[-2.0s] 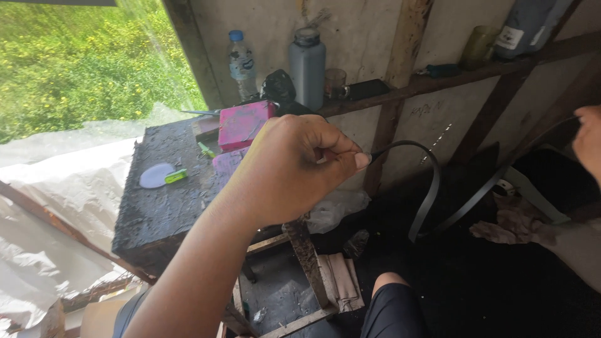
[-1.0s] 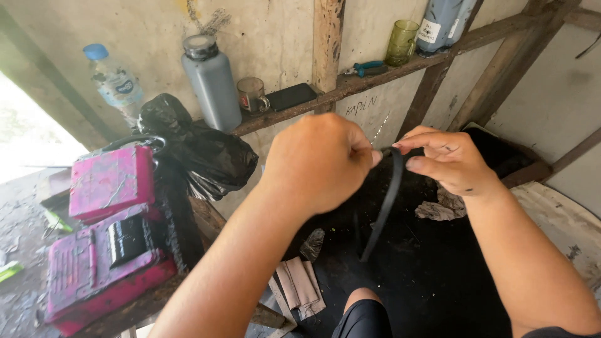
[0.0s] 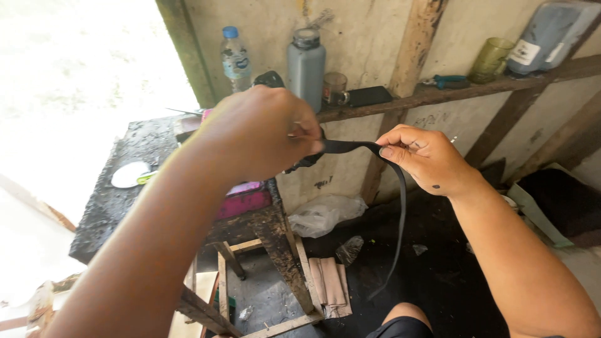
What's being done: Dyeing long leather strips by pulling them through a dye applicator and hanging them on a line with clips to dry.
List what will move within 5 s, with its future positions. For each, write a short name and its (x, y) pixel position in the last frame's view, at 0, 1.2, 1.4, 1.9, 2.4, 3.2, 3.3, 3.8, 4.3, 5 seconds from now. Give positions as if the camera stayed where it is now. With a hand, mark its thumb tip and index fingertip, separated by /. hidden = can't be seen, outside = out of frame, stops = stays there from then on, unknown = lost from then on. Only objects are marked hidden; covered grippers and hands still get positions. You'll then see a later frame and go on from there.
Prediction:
long black leather strip: (402, 183) (318, 181) (318, 181) (310, 148) (353, 137) (435, 122) (455, 133) (553, 82) outside outside
left hand: (318, 144)/(316, 148) (120, 194)/(119, 200) (129, 197)/(124, 204) (187, 179)/(188, 186) (239, 170)/(236, 166) (326, 91)/(328, 106) (366, 70)/(356, 87) outside outside outside
right hand: (384, 150)/(377, 147) (275, 160)/(259, 157) (280, 161)/(263, 157) (328, 146)/(315, 143) (367, 135)/(359, 130) (438, 127)/(440, 121) (450, 124)/(456, 120) (506, 132)/(517, 128) (533, 243)/(534, 240) outside

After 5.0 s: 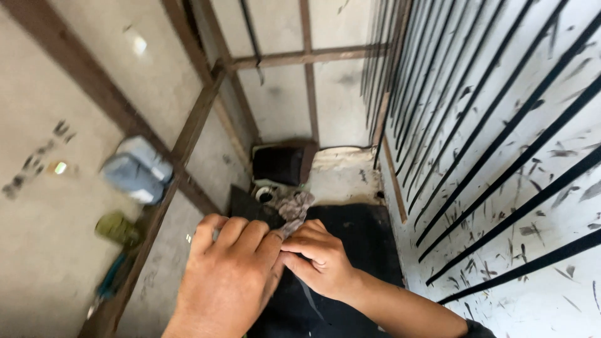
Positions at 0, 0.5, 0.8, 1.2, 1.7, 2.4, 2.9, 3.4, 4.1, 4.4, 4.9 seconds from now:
long black leather strip: (304, 286) (343, 154) (369, 104) (392, 59) (407, 15) outside outside outside outside outside outside
left hand: (277, 245)/(266, 253) (269, 132)/(271, 114) (318, 52)/(323, 36) outside outside outside outside outside outside outside outside
right hand: (278, 255)/(277, 249) (354, 119)/(360, 108) (392, 57)/(396, 53) outside outside outside outside outside outside outside outside

